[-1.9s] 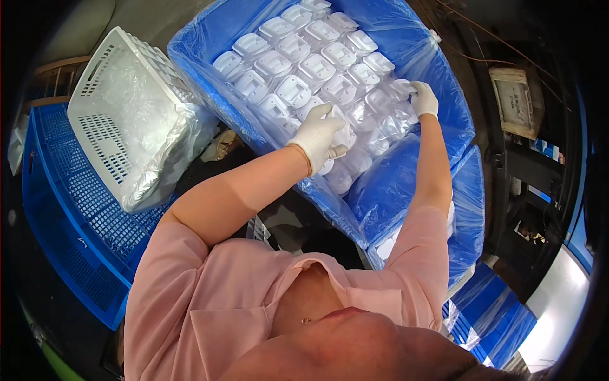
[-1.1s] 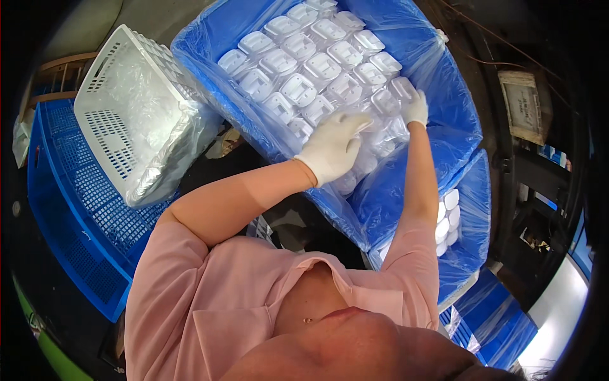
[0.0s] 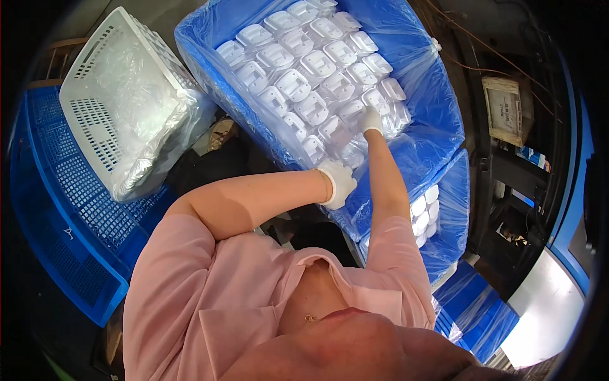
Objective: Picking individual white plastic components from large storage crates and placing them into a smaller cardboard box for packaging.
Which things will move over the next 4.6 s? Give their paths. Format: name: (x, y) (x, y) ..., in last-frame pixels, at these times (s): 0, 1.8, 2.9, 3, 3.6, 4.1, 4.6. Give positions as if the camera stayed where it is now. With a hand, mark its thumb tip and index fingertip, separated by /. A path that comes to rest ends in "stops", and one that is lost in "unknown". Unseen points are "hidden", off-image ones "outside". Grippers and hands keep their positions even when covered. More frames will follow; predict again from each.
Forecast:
white plastic cover: hidden hidden hidden hidden hidden (170, 347) (170, 323)
left hand: (336, 197)/(345, 186) (346, 207)/(345, 191) (331, 161)/(359, 140) (328, 139)/(360, 115) (353, 220)/(371, 211) (353, 253)/(367, 246) (370, 254)/(378, 241)
right hand: (361, 112)/(366, 109) (320, 211)/(335, 201) (286, 325)/(295, 330) (287, 326)/(296, 331) (247, 347)/(252, 355) (220, 344)/(221, 348) (174, 321)/(168, 315)

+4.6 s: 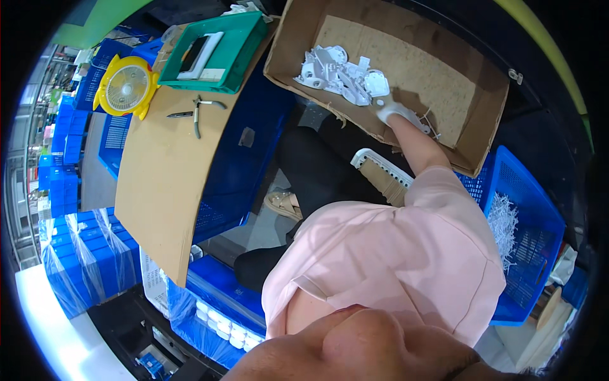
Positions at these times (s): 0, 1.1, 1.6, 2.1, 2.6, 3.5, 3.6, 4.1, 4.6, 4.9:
white plastic cover: (388, 108) (183, 216) (168, 213) (164, 211) (162, 211) (160, 217) stops
white plastic molded part: (419, 126) (419, 126) (385, 100) (372, 85) stops
metal cutting pliers: (200, 109) (200, 109) (200, 109) (200, 109) (200, 109) (219, 85) (220, 83) (216, 87) (212, 91) (213, 91)
thin dark knife: (180, 114) (180, 114) (180, 114) (180, 114) (180, 114) (181, 109) (182, 102) stops
thin white plastic sprue: (429, 124) (432, 107) (397, 91) (450, 32) hidden hidden hidden hidden hidden hidden
left hand: (241, 302)/(242, 308) (170, 224)/(177, 202) (162, 216)/(167, 207) (159, 212)/(162, 216) (159, 216)/(161, 223) (182, 216)/(171, 224) (182, 216)/(170, 224) unknown
right hand: (382, 111)/(390, 108) (421, 97)/(428, 102) (387, 97)/(387, 98) (439, 52)/(436, 40) (523, 160)/(533, 162) (195, 121)/(197, 101) (194, 119)/(198, 98) (195, 116)/(202, 92) (206, 111)/(212, 84) (206, 114)/(217, 89)

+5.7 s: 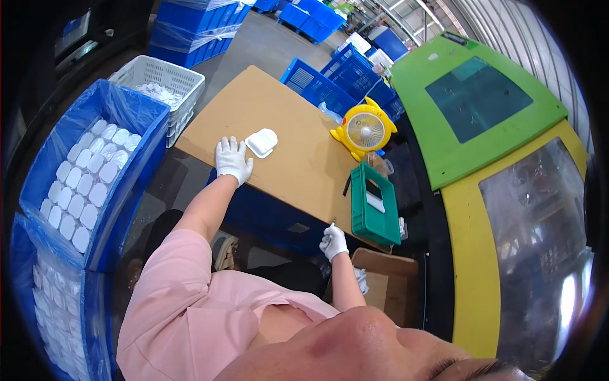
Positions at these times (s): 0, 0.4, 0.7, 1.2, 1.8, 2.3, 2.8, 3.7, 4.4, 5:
white plastic molded part: (355, 315) (355, 315) (355, 315) (355, 315) (355, 315) (354, 316) (364, 315) (251, 272) (265, 251) (261, 240)
metal cutting pliers: (331, 229) (318, 260) (349, 289) (333, 342) (333, 309) (337, 312) (351, 318) (262, 251) (267, 250) (253, 260)
left hand: (249, 159)/(240, 141) (238, 175)/(234, 154) (202, 244)/(196, 234) (184, 258)/(183, 252) (203, 274)/(200, 268) (229, 286)/(233, 280) (241, 288)/(240, 284) (245, 261)/(248, 259) (259, 271)/(269, 239) (252, 230)/(259, 221)
right hand: (327, 230)/(327, 230) (327, 279)/(319, 259) (342, 291)/(347, 286) (329, 335)/(328, 335) (324, 311)/(331, 304) (330, 316)/(336, 315) (341, 318)/(351, 317) (256, 264)/(262, 256) (257, 257)/(255, 250) (251, 272)/(255, 255)

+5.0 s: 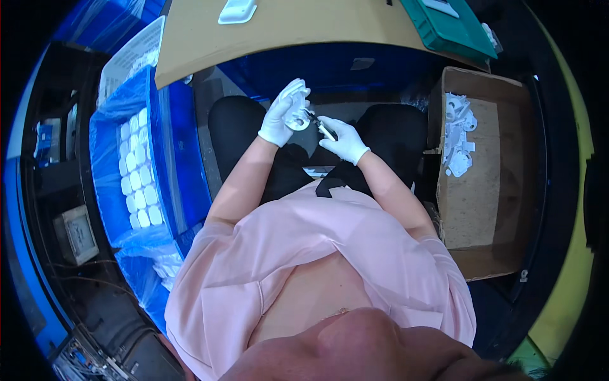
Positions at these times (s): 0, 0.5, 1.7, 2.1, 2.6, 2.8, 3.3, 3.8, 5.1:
white plastic molded part: (297, 107) (298, 109) (307, 117) (310, 118) (298, 112) (296, 107) (297, 78) (271, 8) (271, 8)
metal cutting pliers: (320, 126) (318, 130) (316, 142) (316, 145) (320, 133) (331, 116) (333, 109) (329, 103) (462, 134)
left hand: (288, 99)/(299, 82) (308, 108)/(308, 88) (318, 122)/(320, 103) (321, 123)/(321, 106) (301, 100)/(304, 87) (289, 95)/(299, 86) (280, 65)/(296, 65) (285, 62)/(269, 36) (317, 88)/(314, 73)
right hand: (322, 142)/(320, 119) (328, 144)/(320, 124) (330, 152)/(319, 139) (330, 150)/(322, 145) (326, 142)/(322, 132) (329, 130)/(331, 121) (329, 123)/(333, 115) (323, 118)/(328, 111) (450, 134)/(458, 131)

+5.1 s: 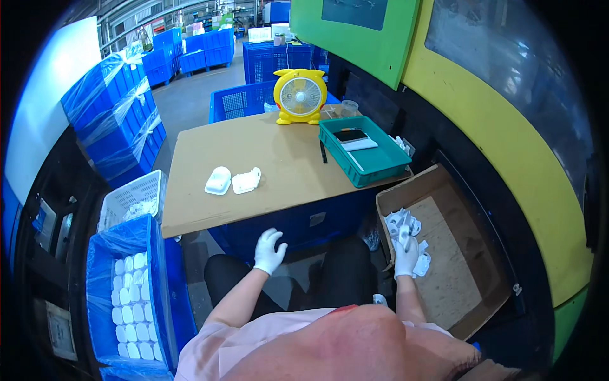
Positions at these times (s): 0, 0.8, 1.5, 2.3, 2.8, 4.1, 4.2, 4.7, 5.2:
white plastic molded part: (246, 181) (246, 181) (246, 181) (246, 181) (246, 181) (246, 181) (270, 161) (285, 157) (285, 157)
white plastic molded part: (406, 229) (275, 249) (283, 252) (291, 256) (294, 259) (251, 179) (264, 168) (285, 160) (285, 160)
metal cutting pliers: (407, 238) (293, 274) (297, 278) (296, 281) (297, 282) (299, 264) (296, 263) (344, 231) (407, 246)
left hand: (285, 245)/(282, 234) (272, 245)/(280, 240) (288, 250)/(292, 240) (295, 258)/(298, 248) (298, 262)/(299, 252) (250, 168)/(254, 169) (260, 162)/(265, 161) (257, 166)/(267, 168) (256, 165)/(269, 169)
right hand: (397, 244)/(403, 238) (294, 285)/(292, 269) (300, 291)/(298, 272) (300, 293)/(296, 283) (301, 291)/(297, 283) (295, 275)/(295, 269) (293, 274)/(293, 268) (337, 247)/(339, 239) (400, 248)/(406, 247)

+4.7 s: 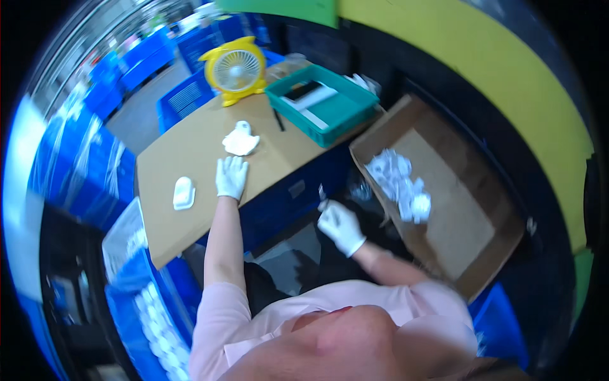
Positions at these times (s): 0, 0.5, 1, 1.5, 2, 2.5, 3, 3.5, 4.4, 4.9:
white plastic molded part: hidden (398, 189) (401, 172) (283, 248) (258, 241) (262, 243) (268, 246) (270, 246) (258, 243) (227, 169)
metal cutting pliers: (324, 200) (403, 188) (407, 180) (284, 230) (284, 253) (283, 259) (284, 263) (283, 264) (284, 253) (288, 246)
left hand: (217, 159)/(230, 156) (216, 160)/(232, 156) (230, 172)/(239, 166) (293, 258)/(272, 229) (244, 235)/(258, 227) (252, 239)/(262, 229) (263, 241)/(269, 229) (268, 243)/(272, 231) (255, 236)/(256, 229) (212, 174)/(228, 169)
right hand: (322, 219)/(322, 209) (396, 193)/(402, 189) (397, 185)/(404, 184) (285, 248)/(286, 243) (285, 262)/(280, 248) (289, 266)/(284, 255) (292, 268)/(286, 258) (294, 269)/(290, 266) (292, 261)/(292, 259) (286, 255)/(291, 257)

